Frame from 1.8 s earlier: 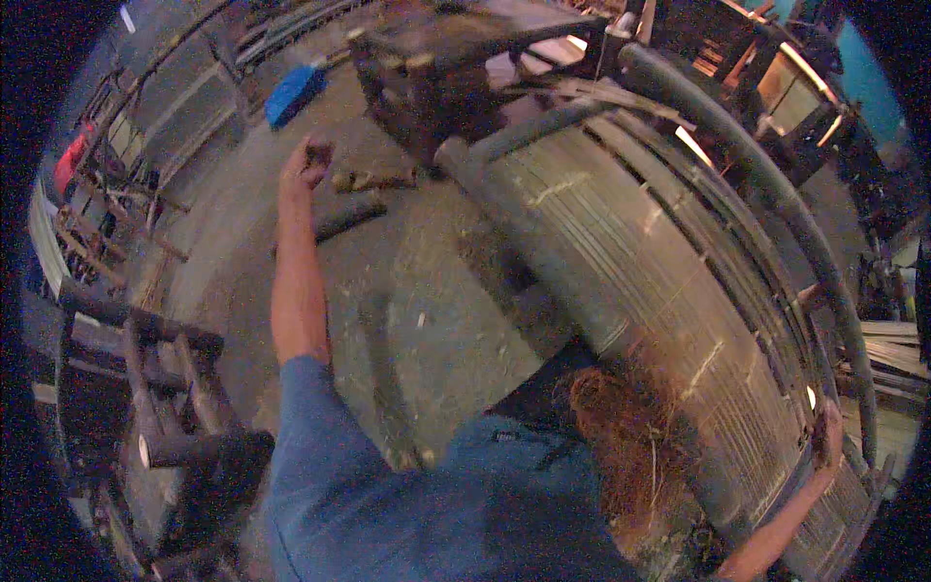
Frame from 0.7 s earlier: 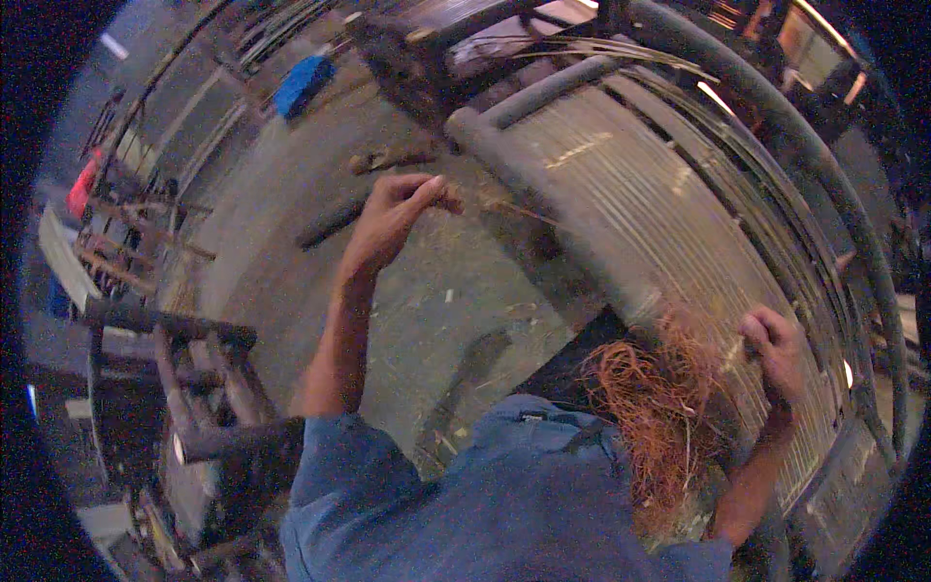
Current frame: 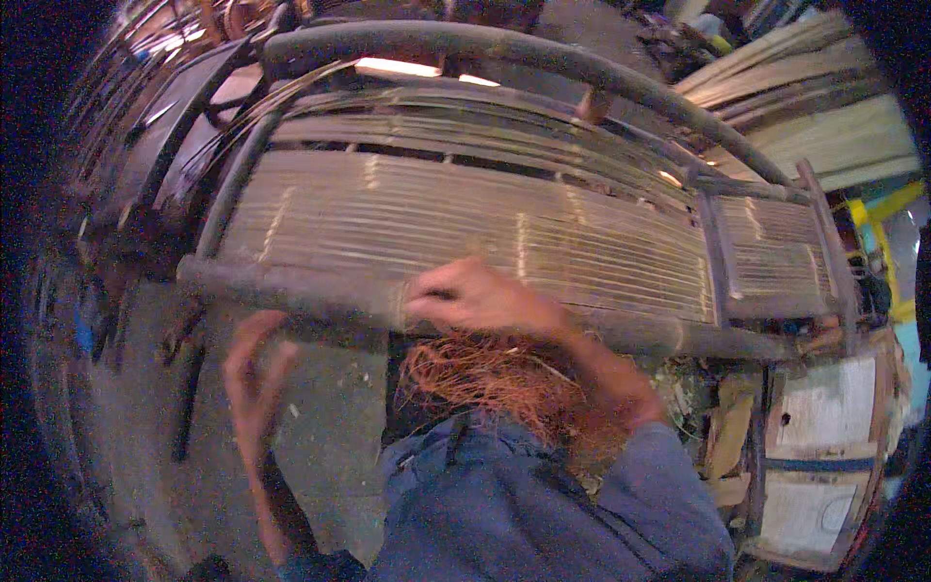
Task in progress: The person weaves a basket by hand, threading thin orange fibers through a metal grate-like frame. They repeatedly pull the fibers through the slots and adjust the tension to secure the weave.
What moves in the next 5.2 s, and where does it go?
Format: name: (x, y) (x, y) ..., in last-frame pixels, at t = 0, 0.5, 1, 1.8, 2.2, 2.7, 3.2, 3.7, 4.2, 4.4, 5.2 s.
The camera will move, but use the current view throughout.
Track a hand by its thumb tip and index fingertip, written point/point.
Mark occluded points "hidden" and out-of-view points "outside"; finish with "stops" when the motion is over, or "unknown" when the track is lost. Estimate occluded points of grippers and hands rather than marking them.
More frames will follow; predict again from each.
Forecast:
long thin orange fiber strand: (404, 303) (341, 336) (368, 310) (350, 340) (356, 339) (357, 337) (339, 327) (414, 219) (326, 222) (348, 217) (344, 291)
left hand: (290, 351)/(279, 324) (265, 369)/(266, 373) (306, 374)/(302, 376) (348, 348)/(349, 338) (356, 348)/(355, 340) (358, 347)/(356, 342) (323, 357)/(332, 361) (294, 338)/(305, 344) (328, 233)/(326, 232) (343, 222)/(337, 221) (301, 360)/(304, 370)
right hand: (415, 311)/(420, 306) (431, 308)/(439, 317) (469, 219)/(465, 228) (344, 331)/(354, 328) (347, 334)/(355, 329) (349, 325)/(354, 326) (347, 276)/(352, 268) (411, 142)/(411, 153) (351, 222)/(328, 211) (356, 220)/(353, 214) (458, 219)/(468, 219)

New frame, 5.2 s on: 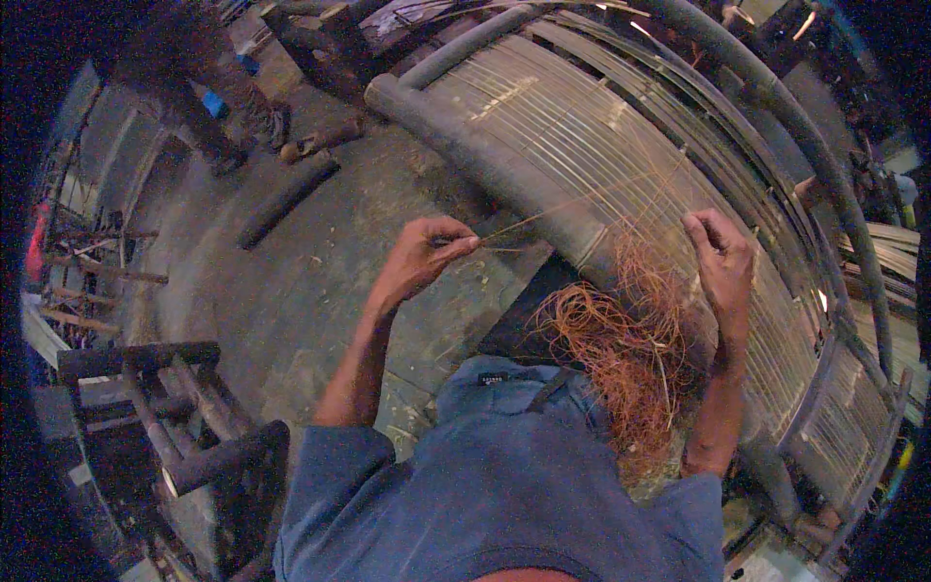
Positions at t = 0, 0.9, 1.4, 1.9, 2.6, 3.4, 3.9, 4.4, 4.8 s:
tangled bundle of orange fibers: (626, 349) (626, 349) (626, 349) (626, 349) (626, 349) (626, 349) (678, 385) (682, 368) (682, 368)
long thin orange fiber strand: (560, 207) (626, 271) (520, 189) (606, 221) (644, 238) (601, 235) (535, 232) (609, 231) (657, 231)
left hand: (474, 239)/(467, 249) (623, 272)/(637, 249) (470, 222)/(452, 196) (252, 195)/(253, 184) (247, 220)/(249, 220) outside (205, 44)/(209, 43) (411, 45)/(415, 42) (661, 217)/(624, 209)
right hand: (691, 218)/(694, 222) (638, 287)/(641, 280) (723, 214)/(721, 184) (426, 279)/(422, 216) (689, 251)/(686, 248) (615, 255)/(591, 252) (788, 481)/(789, 478) (891, 440)/(893, 420) (666, 246)/(647, 238)

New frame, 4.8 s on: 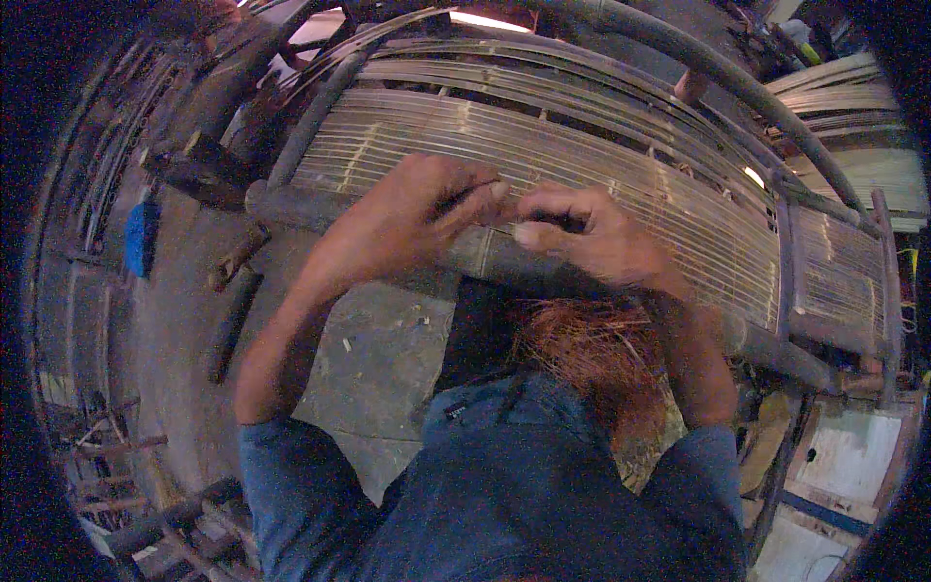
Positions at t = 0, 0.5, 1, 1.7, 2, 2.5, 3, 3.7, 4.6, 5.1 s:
long thin orange fiber strand: (512, 212) (443, 215) (488, 225) (525, 219) (519, 232) (516, 237) (516, 242) (504, 243) (480, 214) (539, 185)
left hand: (503, 199)/(473, 208) (333, 216)/(328, 244) (235, 205)/(244, 215) (515, 230)/(522, 225) (511, 240)/(518, 242) (519, 257)/(516, 255) (522, 264)/(520, 265) (497, 263)/(505, 266) (90, 427)/(86, 420) (424, 207)/(428, 205)
right hand: (525, 222)/(512, 222) (708, 212)/(696, 223) (735, 248)/(725, 253) (531, 239)/(579, 167) (520, 257)/(552, 186) (524, 230)/(523, 232) (519, 232)/(518, 231) (508, 221)/(508, 226) (571, 131)/(576, 138) (668, 172)/(675, 177)

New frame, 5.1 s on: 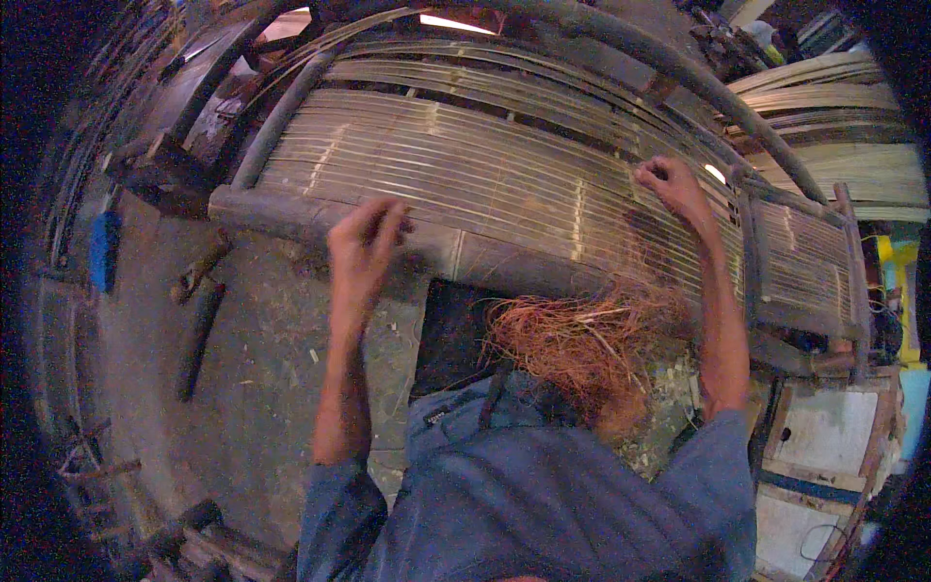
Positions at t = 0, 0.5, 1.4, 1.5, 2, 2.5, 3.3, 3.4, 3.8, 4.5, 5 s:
long thin orange fiber strand: (509, 186) (493, 185) (477, 191) (479, 193) (514, 203) (475, 255) (406, 353) (403, 363) (352, 398) (360, 420) (201, 482)
left hand: (396, 212)/(399, 210) (475, 214)/(474, 217) (443, 226)/(443, 231) (449, 223)/(449, 227) (508, 214)/(502, 210) (477, 248)/(471, 239) (346, 403)/(348, 396) (341, 411)/(345, 405) (332, 430)/(349, 419) (338, 441)/(333, 429) unknown
right hand: (635, 170)/(642, 175) (630, 170)/(633, 171) (573, 160)/(565, 161) (591, 167)/(578, 160) (536, 205)/(524, 175) (572, 213)/(574, 191) (622, 277)/(616, 260) (608, 290)/(601, 278) (427, 427)/(422, 416) (396, 411)/(388, 393) (299, 411)/(285, 381)

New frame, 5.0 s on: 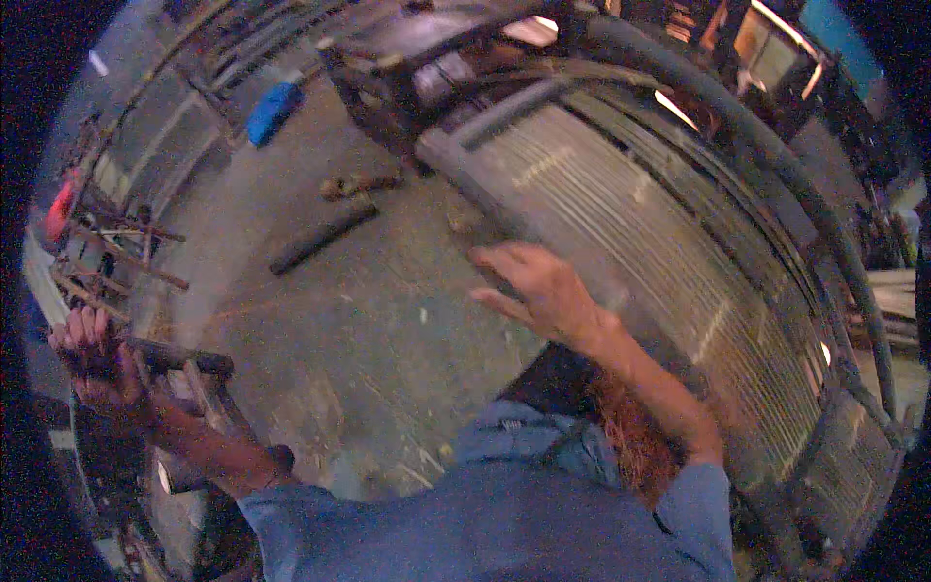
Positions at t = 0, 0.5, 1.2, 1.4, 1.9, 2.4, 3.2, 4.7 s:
tangled bundle of orange fibers: (637, 434) (637, 434) (637, 434) (637, 434) (637, 434) (701, 468) (666, 454) (643, 443)
long thin orange fiber strand: (291, 303) (431, 324) (648, 288) (674, 276) (683, 304) (695, 345) (799, 430) (691, 278)
left hand: (65, 344)/(76, 352) (142, 309)/(144, 311) (382, 240)/(374, 232) (539, 234)/(537, 221) (657, 125)/(659, 114) (489, 75)/(488, 84) (682, 403)/(679, 403) (666, 245)/(645, 247)
right hand: (488, 294)/(492, 261) (599, 316)/(608, 311) (680, 285)/(689, 289) (701, 266)/(707, 276) (711, 289)/(696, 287) (818, 370)/(807, 376) unknown

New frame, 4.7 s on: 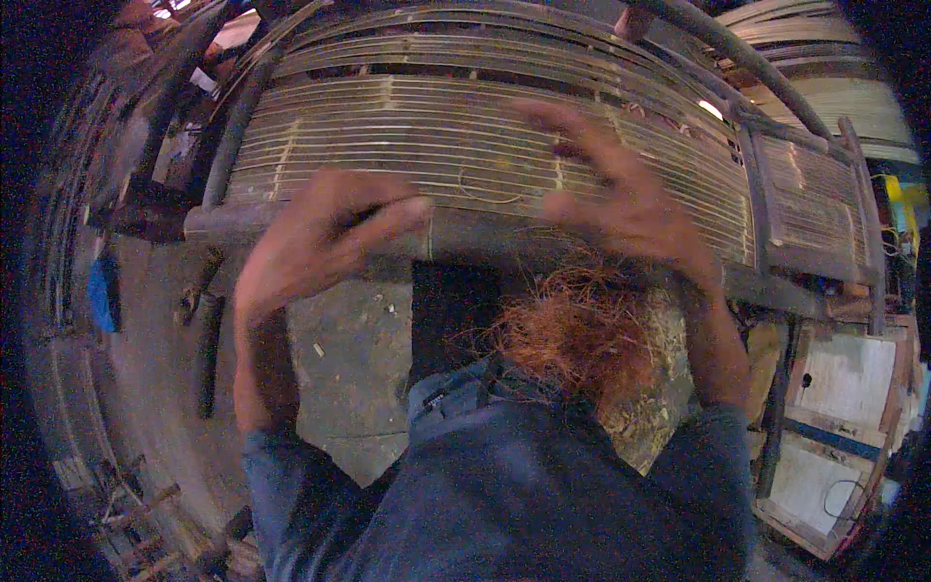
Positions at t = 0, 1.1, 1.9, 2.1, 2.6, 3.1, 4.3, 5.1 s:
long thin orange fiber strand: (465, 201) (349, 288) (503, 226) (490, 252) (490, 279) (665, 252) (528, 254) (537, 248)
left hand: (400, 199)/(389, 208) (131, 276)/(135, 279) (484, 241)/(465, 240) (425, 255)/(410, 269) (361, 251)/(364, 267) (419, 249)/(434, 257) (447, 251)/(446, 253) (439, 263)/(437, 269)
right hand: (555, 183)/(540, 155) (850, 326)/(849, 323) (521, 242)/(524, 256) (554, 250)/(557, 269) (614, 292)/(600, 297) (905, 241)/(905, 240) (607, 263)/(608, 265) (753, 229)/(745, 238)

